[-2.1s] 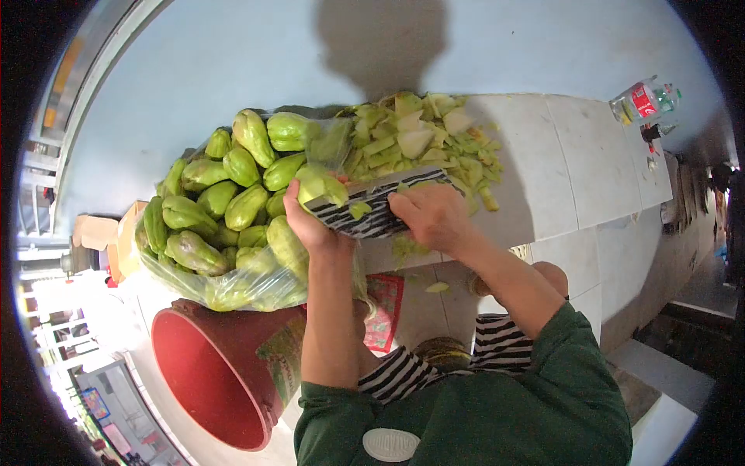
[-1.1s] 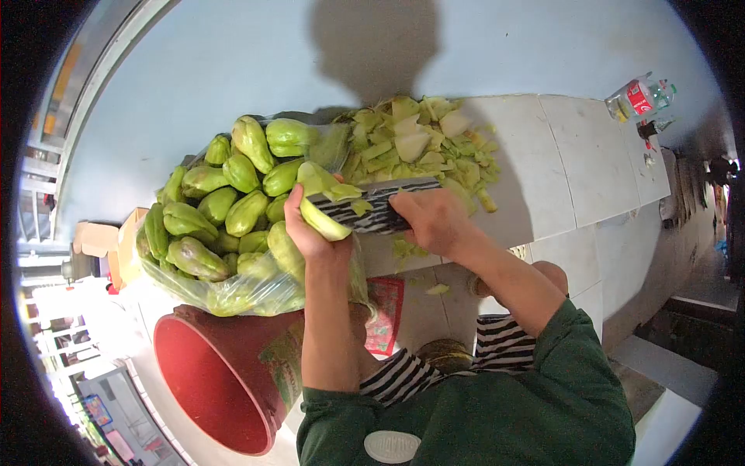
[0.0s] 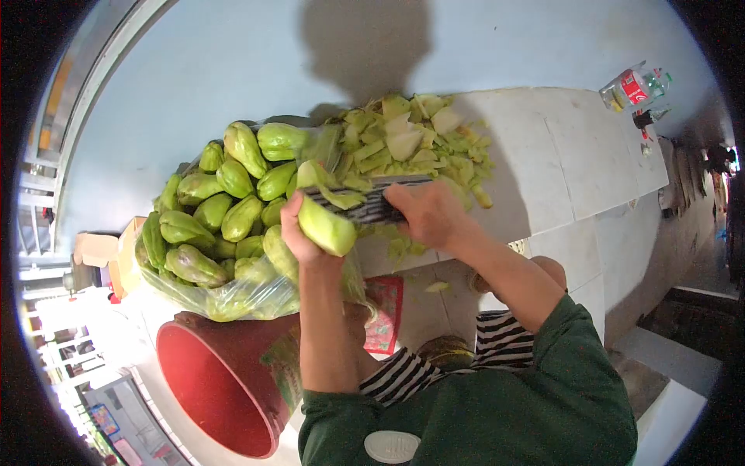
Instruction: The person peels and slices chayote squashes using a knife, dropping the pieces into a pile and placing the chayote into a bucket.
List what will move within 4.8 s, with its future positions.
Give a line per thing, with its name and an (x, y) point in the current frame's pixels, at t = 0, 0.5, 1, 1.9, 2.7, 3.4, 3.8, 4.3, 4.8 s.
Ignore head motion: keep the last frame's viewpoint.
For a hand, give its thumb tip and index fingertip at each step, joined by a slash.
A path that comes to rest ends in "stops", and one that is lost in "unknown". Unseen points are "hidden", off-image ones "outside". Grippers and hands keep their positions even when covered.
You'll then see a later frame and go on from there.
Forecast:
pale green chayote squash: (325, 213) (335, 215) (316, 203) (319, 204) (304, 206) (314, 204) (320, 205) (334, 209) (325, 204)
striped-blade cleaver knife: (370, 199) (373, 186) (379, 175) (358, 235) (364, 219) (371, 201) (371, 199) (373, 198) (390, 155)
left hand: (290, 194)/(316, 168) (305, 195)/(335, 167) (281, 193)/(313, 166) (289, 198)/(327, 184) (276, 202)/(306, 183) (283, 192)/(310, 170) (288, 192)/(316, 169) (300, 196)/(326, 167) (293, 192)/(325, 163)
right hand: (398, 221)/(396, 196) (396, 204)/(397, 192) (397, 194)/(400, 176) (382, 246)/(373, 234) (387, 227)/(383, 216) (403, 223)/(394, 197) (401, 208)/(401, 199) (395, 216)/(393, 203) (421, 176)/(421, 163)

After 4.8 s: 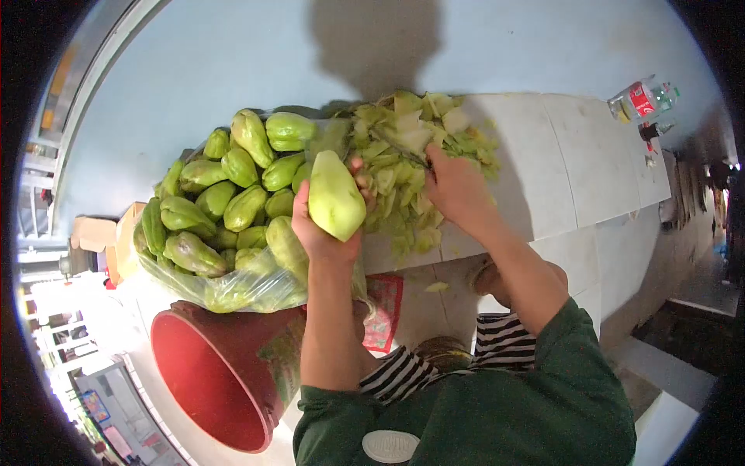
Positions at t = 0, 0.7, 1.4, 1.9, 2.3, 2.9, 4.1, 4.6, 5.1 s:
pale green chayote squash: (335, 197) (333, 190) (328, 183) (340, 194) (339, 190) (336, 185) (342, 186) (351, 198) (345, 193)
striped-blade cleaver knife: (403, 151) (368, 223) (373, 208) (380, 178) (409, 160) (374, 215) (379, 201) (390, 168) (386, 188)
left hand: (304, 183)/(337, 155) (307, 184)/(344, 170) (303, 181)/(332, 160) (313, 180)/(340, 160) (311, 178)/(343, 154) (311, 174)/(343, 165) (317, 176)/(344, 162) (329, 181)/(353, 167) (321, 179)/(344, 165)
right hand: (432, 174)/(433, 161) (397, 229)/(385, 218) (403, 225)/(400, 206) (418, 197)/(417, 177) (420, 178)/(423, 165) (397, 226)/(394, 217) (408, 219)/(407, 203) (424, 192)/(425, 171) (412, 196)/(411, 188)

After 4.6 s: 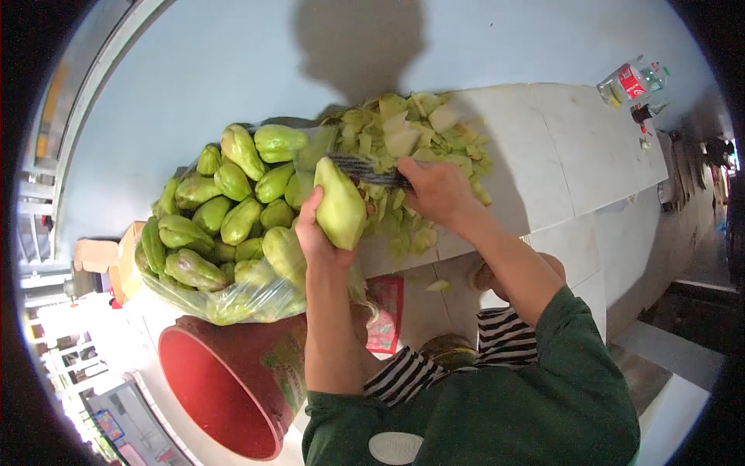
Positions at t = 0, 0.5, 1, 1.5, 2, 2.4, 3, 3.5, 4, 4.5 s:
pale green chayote squash: (339, 205) (332, 201) (317, 203) (322, 201) (319, 205) (330, 204) (314, 195) (313, 191) (319, 192) (328, 209)
striped-blade cleaver knife: (376, 172) (372, 193) (368, 193) (372, 197) (371, 192) (370, 185) (360, 214) (362, 211) (357, 217) (368, 183)
left hand: (315, 191)/(339, 174) (308, 190)/(329, 173) (285, 189)/(311, 170) (291, 188)/(316, 173) (289, 186)/(311, 167) (299, 181)/(326, 164) (285, 186)/(309, 169) (289, 184)/(312, 166) (293, 186)/(319, 167) (295, 187)/(323, 171)
right hand: (412, 194)/(411, 173) (398, 199)/(397, 191) (396, 202)/(397, 186) (392, 217)/(390, 205) (400, 209)/(400, 192) (402, 202)/(400, 182) (388, 225)/(379, 208) (390, 225)/(383, 209) (384, 228)/(382, 215) (394, 204)/(395, 188)

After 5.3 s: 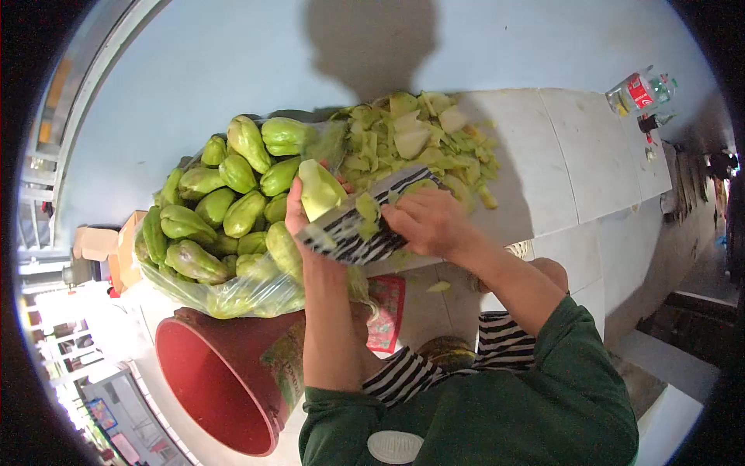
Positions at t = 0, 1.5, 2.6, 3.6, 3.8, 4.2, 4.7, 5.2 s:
pale green chayote squash: (322, 193) (330, 205) (329, 206) (337, 206) (341, 205) (350, 208) (314, 202) (325, 200)
striped-blade cleaver knife: (367, 218) (375, 195) (380, 165) (381, 189) (377, 194) (387, 168) (374, 178) (366, 229)
left hand: (297, 180)/(324, 165) (295, 184)/(325, 159) (300, 184)/(335, 168) (303, 178)/(336, 163) (311, 182)/(337, 169) (319, 183)/(348, 176) (279, 187)/(311, 153) (296, 184)/(323, 167)
right hand: (395, 232)/(390, 214) (398, 212)/(404, 197) (411, 186)/(411, 170) (406, 196)/(410, 190) (399, 214)/(401, 204) (413, 184)/(414, 169) (406, 194)/(411, 178) (395, 238)/(384, 228)

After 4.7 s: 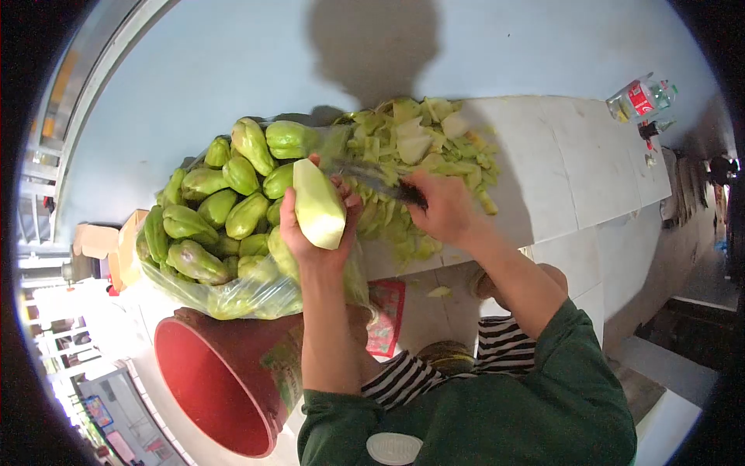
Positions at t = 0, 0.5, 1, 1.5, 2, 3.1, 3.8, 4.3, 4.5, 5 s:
pale green chayote squash: (318, 205) (329, 204) (325, 202) (329, 209) (339, 206) (317, 204) (387, 201) (397, 213) (384, 205) (404, 203)
striped-blade cleaver knife: (377, 183) (369, 233) (372, 222) (374, 207) (379, 208) (392, 157) (427, 154) (437, 173) (450, 173) (461, 166)
left hand: (284, 190)/(316, 157) (301, 187)/(327, 170) (299, 186)/(323, 172) (302, 184)/(324, 168) (311, 184)/(335, 165) (290, 187)/(315, 162) (393, 215)/(376, 156) (408, 228)/(419, 159) (392, 210)/(387, 142) (410, 221)/(425, 153)
right hand: (409, 199)/(414, 184) (397, 242)/(387, 232) (400, 231)/(393, 219) (402, 226)/(399, 211) (409, 215)/(405, 206) (417, 186)/(424, 167) (444, 178)/(440, 157) (438, 199)/(435, 192) (448, 200)/(444, 197) (459, 187)/(456, 180)

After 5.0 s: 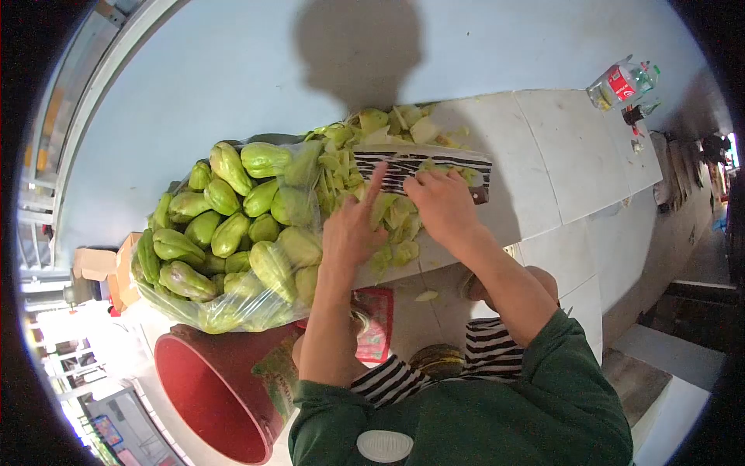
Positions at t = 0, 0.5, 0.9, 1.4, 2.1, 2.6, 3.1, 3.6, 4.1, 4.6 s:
pale green chayote squash: (367, 216) (377, 222) (372, 223) (331, 205) (279, 212) (275, 217) (280, 217) (287, 219) stops
striped-blade cleaver knife: (421, 174) (419, 184) (419, 182) (405, 148) (319, 220) (313, 224) (315, 225) (318, 223) (318, 222) (322, 219)
left hand: (376, 232)/(382, 165) (386, 229)/(415, 179) (384, 238)/(400, 176) (326, 180)/(310, 166) (247, 214)/(255, 190) (246, 219)/(253, 199) (250, 216)/(258, 199) (255, 212)/(262, 200) (250, 214)/(251, 206) (251, 216)/(254, 212)
right hand: (420, 195)/(417, 188) (421, 216)/(420, 214) (420, 216)/(420, 214) (419, 181)/(419, 167) (339, 246)/(343, 230) (335, 253)/(339, 237) (336, 252)/(341, 238) (337, 248)/(348, 241) (338, 247)/(350, 237) (340, 245)/(352, 236)

